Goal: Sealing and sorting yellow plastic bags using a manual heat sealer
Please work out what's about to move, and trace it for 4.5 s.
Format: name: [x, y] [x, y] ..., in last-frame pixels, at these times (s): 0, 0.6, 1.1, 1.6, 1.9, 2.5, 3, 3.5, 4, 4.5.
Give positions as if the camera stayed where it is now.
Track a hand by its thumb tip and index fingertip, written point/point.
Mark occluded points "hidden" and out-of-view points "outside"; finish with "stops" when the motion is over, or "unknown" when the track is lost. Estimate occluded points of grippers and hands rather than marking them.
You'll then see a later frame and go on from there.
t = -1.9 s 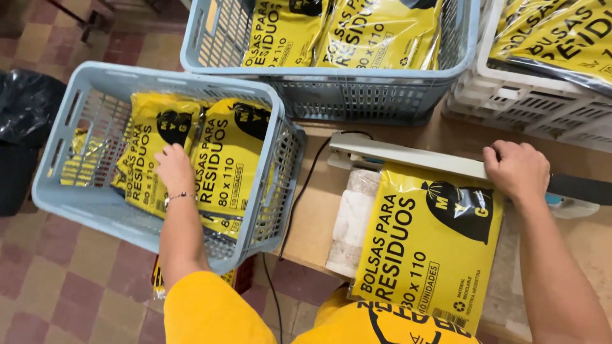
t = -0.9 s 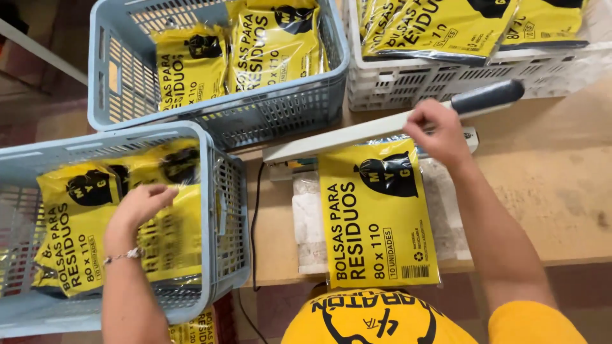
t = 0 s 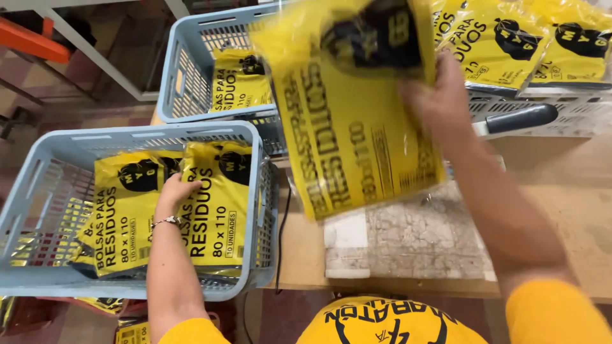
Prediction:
heat sealer lever with dark grip: [478, 128] [478, 128] [478, 128] [478, 128] [478, 128] [478, 134] [436, 147] [425, 150] [418, 155] [418, 160]
yellow pack of trash bags: [349, 105] [332, 67] stops
yellow pack of trash bags: [216, 204] [206, 133] [408, 224] [398, 238] [396, 232] [393, 235] [396, 238] [401, 236] [405, 235] [407, 236]
left hand: [206, 187]/[193, 183] [216, 191]/[184, 194] [380, 191]/[379, 185] [357, 181]/[353, 184] [348, 177]/[345, 182] [346, 180]/[343, 184] [355, 176]/[347, 182] [377, 220]/[358, 225] [389, 219]/[361, 217] [388, 225]/[367, 222]
right hand: [395, 99]/[413, 80] [359, 153]/[354, 104] [473, 190]/[460, 184] [448, 177]/[448, 176] [449, 167]/[454, 164] [420, 131]/[431, 135] [417, 142]/[419, 145] [417, 144]/[418, 149] [418, 143]/[419, 147] [423, 137]/[425, 143]

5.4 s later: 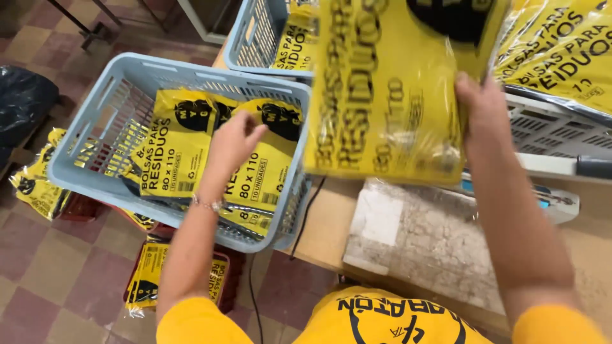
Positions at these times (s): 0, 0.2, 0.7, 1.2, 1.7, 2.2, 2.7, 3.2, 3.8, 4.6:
heat sealer lever with dark grip: [531, 163] [531, 163] [531, 163] [531, 163] [531, 163] [531, 163] [531, 163] [532, 165] [465, 171] [467, 169]
yellow pack of trash bags: [397, 81] [348, 21] [405, 52] stops
yellow pack of trash bags: [260, 158] [257, 154] [261, 151] [405, 132] [471, 252] [450, 248] [438, 241] [433, 242] [437, 245] [422, 41]
left hand: [266, 130]/[257, 132] [233, 138]/[213, 136] [242, 133]/[231, 131] [332, 192]/[309, 176] [418, 195]/[418, 199] [403, 188]/[398, 189] [395, 173]/[388, 176] [388, 171]/[382, 174] [393, 168]/[385, 175] [252, 144]/[235, 147]
right hand: [453, 78]/[455, 71] outside [397, 144]/[394, 131] [424, 168]/[441, 128] [496, 248]/[506, 240] [502, 205]/[501, 205] [500, 199]/[498, 193] [528, 156]/[524, 155] [485, 156]/[484, 167] [489, 156]/[484, 165]

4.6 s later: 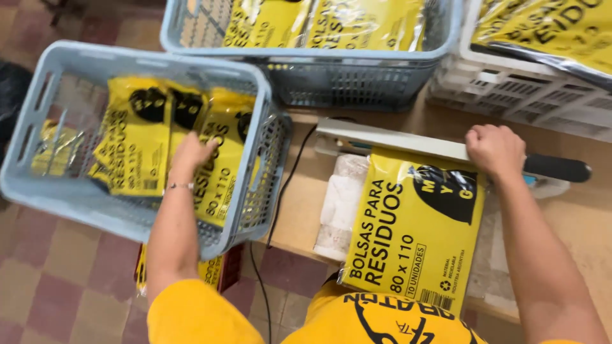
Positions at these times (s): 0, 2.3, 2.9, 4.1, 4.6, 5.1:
heat sealer lever with dark grip: [451, 150] [484, 145] [484, 145] [484, 145] [483, 149] [459, 150]
yellow pack of trash bags: [222, 158] [346, 308] [415, 241] [410, 226] [410, 229] [414, 231]
left hand: [214, 139]/[197, 142] [261, 341]/[247, 307] [380, 174]/[378, 175] [365, 158]/[360, 157] [361, 162]/[358, 158] [442, 205]/[440, 182]
right hand: [475, 135]/[471, 143] outside/[465, 219] [490, 195]/[487, 196] [485, 177]/[490, 175] [480, 120]/[490, 127] [473, 126]/[482, 135]

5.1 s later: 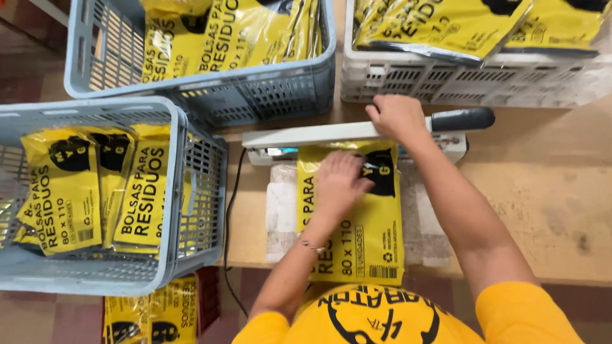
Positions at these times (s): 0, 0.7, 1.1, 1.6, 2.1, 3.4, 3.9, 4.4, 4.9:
heat sealer lever with dark grip: [368, 130] [357, 137] [364, 130] [354, 136] [355, 132] [358, 138] [369, 149] stops
yellow pack of trash bags: [350, 212] [350, 214] [350, 212] [349, 215] [352, 208] [352, 208] [348, 206] [242, 76] [243, 40]
yellow pack of trash bags: [143, 189] [143, 189] [143, 189] [143, 189] [143, 189] hidden hidden hidden [320, 248]
left hand: [364, 181]/[358, 161] [404, 207]/[399, 170] [405, 203]/[397, 169] [398, 211]/[394, 176] [128, 164]/[128, 163] unknown
right hand: [370, 107]/[381, 113] [367, 116]/[376, 123] [367, 109]/[376, 114] [365, 120]/[373, 124] [364, 119]/[377, 126] [373, 108]/[378, 110] [361, 215]/[381, 212] [276, 57]/[291, 25] [364, 213]/[360, 198]

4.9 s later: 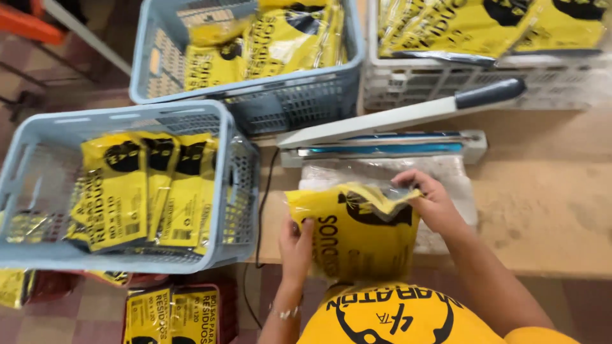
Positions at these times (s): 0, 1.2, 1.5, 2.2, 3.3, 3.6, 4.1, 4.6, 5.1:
heat sealer lever with dark grip: [404, 116] [404, 116] [412, 111] [398, 121] [386, 132] [376, 130] [384, 131] [380, 133] [388, 127]
yellow pack of trash bags: [356, 234] [379, 210] [379, 209] stops
yellow pack of trash bags: [117, 191] [117, 191] [117, 191] [117, 191] [117, 191] [113, 184] [153, 183] [185, 186] [177, 172]
left hand: [308, 219]/[308, 216] [325, 159]/[323, 164] [325, 158]/[323, 162] [434, 198]/[422, 159] [279, 165]/[282, 163] [154, 187]/[150, 188] [176, 172]/[172, 184] [181, 169]/[162, 175] [166, 161]/[158, 159]
right hand: [398, 196]/[394, 184] [415, 129]/[423, 137] [383, 100]/[399, 100] [386, 114]/[401, 117] [387, 124]/[402, 133] [386, 121]/[400, 130] [386, 122]/[400, 130] [379, 123]/[393, 128] [402, 106]/[404, 112]

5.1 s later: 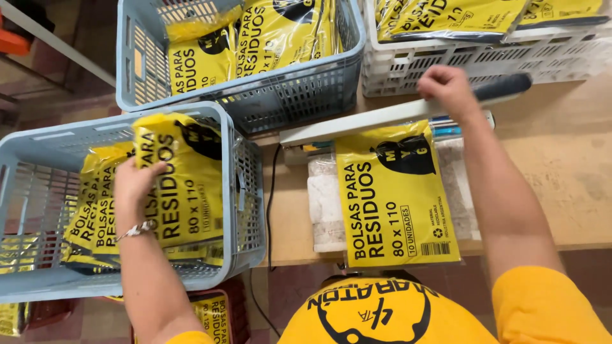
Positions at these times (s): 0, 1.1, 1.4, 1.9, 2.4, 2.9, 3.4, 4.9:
heat sealer lever with dark grip: [406, 112] [423, 98] [423, 98] [423, 98] [423, 98] [423, 98] [423, 98] [399, 119]
yellow pack of trash bags: [396, 193] [318, 71] [295, 35] stops
yellow pack of trash bags: [180, 180] [80, 167] [126, 137] [410, 197] [401, 198] [398, 199] [398, 194] [395, 192]
left hand: [169, 168]/[159, 167] [66, 179]/[57, 188] [146, 225]/[118, 230] [360, 163]/[358, 167] [430, 194]/[428, 178] [423, 186]/[429, 171] [335, 151]/[332, 153] [217, 164]/[222, 172]

